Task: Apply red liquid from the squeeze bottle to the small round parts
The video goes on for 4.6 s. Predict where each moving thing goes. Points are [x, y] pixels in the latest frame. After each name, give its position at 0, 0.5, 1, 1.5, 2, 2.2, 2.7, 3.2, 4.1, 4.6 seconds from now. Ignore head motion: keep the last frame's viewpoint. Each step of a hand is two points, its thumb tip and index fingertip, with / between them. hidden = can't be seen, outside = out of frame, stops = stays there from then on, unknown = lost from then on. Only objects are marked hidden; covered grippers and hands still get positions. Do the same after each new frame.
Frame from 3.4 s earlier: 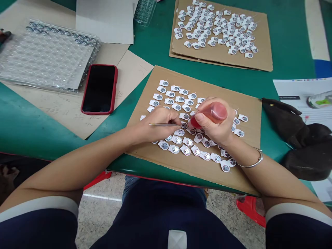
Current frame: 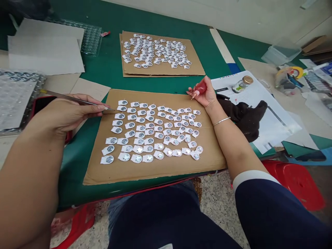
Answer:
red squeeze bottle: [200, 89] [202, 87] [165, 78] [162, 87] [157, 92] [156, 97] [155, 101] stops
metal tweezers with yellow end: [77, 100] [84, 99] [134, 127] [136, 137] [138, 147] [139, 151] stops
left hand: [108, 110]/[105, 105] [116, 107]/[114, 104] [146, 121]/[150, 120] unknown
right hand: [208, 77]/[201, 80] [207, 76]/[199, 85] [170, 58]/[161, 75] [158, 77]/[158, 87] [150, 90]/[154, 93] [147, 99]/[152, 99] [144, 105]/[151, 104] stops

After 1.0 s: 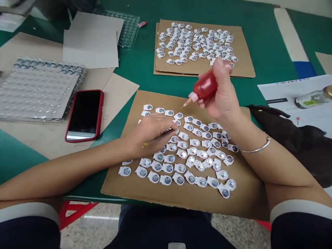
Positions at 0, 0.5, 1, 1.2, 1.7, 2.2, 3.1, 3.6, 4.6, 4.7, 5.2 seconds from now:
red squeeze bottle: [209, 84] [204, 97] [197, 104] [192, 109] [189, 113] [189, 111] [191, 112] [191, 113] [199, 122] [201, 122] [198, 130]
metal tweezers with yellow end: [158, 138] [159, 150] [160, 162] [160, 166] [160, 172] [161, 172] [160, 171] [159, 170] [157, 136] [158, 132] [156, 126]
right hand: [226, 57]/[203, 78] [203, 84]/[198, 96] [188, 102]/[191, 104] [181, 111]/[186, 109] [175, 116]/[182, 113] [175, 116]/[183, 112] [175, 116]/[184, 111] [175, 119]/[184, 113] [183, 128]/[190, 113] [185, 128]/[191, 116] [186, 134]/[190, 123]

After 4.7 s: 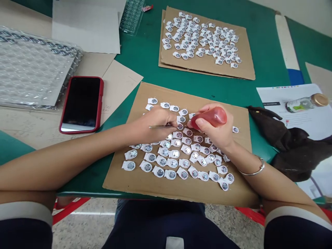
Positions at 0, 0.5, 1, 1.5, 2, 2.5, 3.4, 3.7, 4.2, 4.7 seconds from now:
red squeeze bottle: [210, 118] [207, 125] [205, 125] [206, 125] [208, 124] [209, 123] [210, 120] [241, 91] [225, 93] [213, 107]
metal tweezers with yellow end: [163, 127] [161, 121] [162, 120] [161, 121] [160, 122] [160, 122] [160, 122] [161, 122] [161, 121] [164, 116]
left hand: [173, 128]/[175, 131] [174, 128]/[175, 129] [175, 128]/[176, 129] [176, 128]/[175, 129] [178, 129]/[175, 129] [178, 129]/[176, 129] [176, 129]/[175, 129] [176, 129]/[176, 129] [177, 122]/[177, 123] [177, 120]/[177, 122]
right hand: [193, 123]/[200, 112] [195, 129]/[200, 118] [191, 129]/[196, 118] [193, 128]/[197, 118] [194, 126]/[199, 117] [196, 125]/[200, 117] [197, 121]/[201, 116] [243, 77]/[229, 87] [221, 85]/[215, 90] [200, 108]/[204, 105]

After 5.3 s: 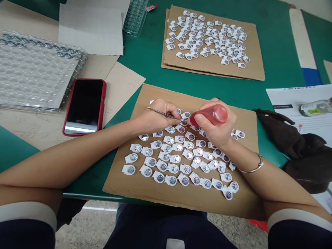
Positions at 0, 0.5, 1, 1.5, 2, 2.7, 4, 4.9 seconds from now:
red squeeze bottle: [210, 116] [211, 115] [212, 114] [213, 114] [215, 113] [214, 112] [213, 113] [221, 110]
metal tweezers with yellow end: [163, 114] [163, 115] [163, 115] [163, 116] [163, 116] [164, 120] [165, 132] [166, 148]
left hand: [182, 123]/[180, 121] [181, 123]/[180, 122] [180, 123]/[178, 123] [181, 123]/[179, 123] [180, 124]/[179, 123] [178, 124]/[180, 125] [177, 127]/[179, 131] [181, 132]/[175, 136]
right hand: [193, 118]/[201, 112] [194, 118]/[202, 113] [197, 115]/[204, 113] [197, 115]/[204, 112] [198, 113]/[205, 113] [199, 112]/[206, 110] [198, 113]/[205, 110] [211, 108]/[212, 104]

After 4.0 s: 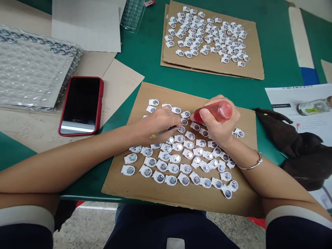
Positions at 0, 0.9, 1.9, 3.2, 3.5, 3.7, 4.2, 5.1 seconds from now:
red squeeze bottle: [214, 113] [222, 109] [211, 112] [260, 83] [273, 76] [282, 73] [266, 76] [236, 83]
metal tweezers with yellow end: [164, 131] [166, 148] [166, 152] [160, 127] [164, 105] [168, 96] [180, 105] [170, 116]
left hand: [177, 127]/[179, 131] [181, 131]/[175, 136] [181, 133]/[175, 137] [177, 119]/[177, 118] [186, 109]/[182, 107] [192, 105]/[188, 102] [199, 111]/[197, 110] [185, 115]/[185, 117]
right hand: [199, 112]/[206, 109] [212, 108]/[212, 103] [197, 112]/[202, 109] [277, 66]/[254, 77] [300, 58]/[268, 68] [318, 48]/[279, 65] unknown

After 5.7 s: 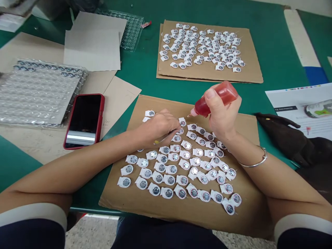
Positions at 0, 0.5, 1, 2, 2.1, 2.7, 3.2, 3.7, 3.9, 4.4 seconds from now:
red squeeze bottle: [215, 100] [202, 105] [202, 105] [204, 104] [204, 103] [205, 103] [205, 105] stops
metal tweezers with yellow end: [165, 136] [164, 150] [164, 150] [164, 150] [164, 150] [164, 148] [163, 131] [162, 126] stops
right hand: [207, 91]/[205, 98] [190, 105]/[195, 104] [190, 105]/[194, 104] [192, 102]/[196, 103] [192, 102]/[196, 103] [192, 102]/[197, 104] [191, 104]/[198, 105] stops

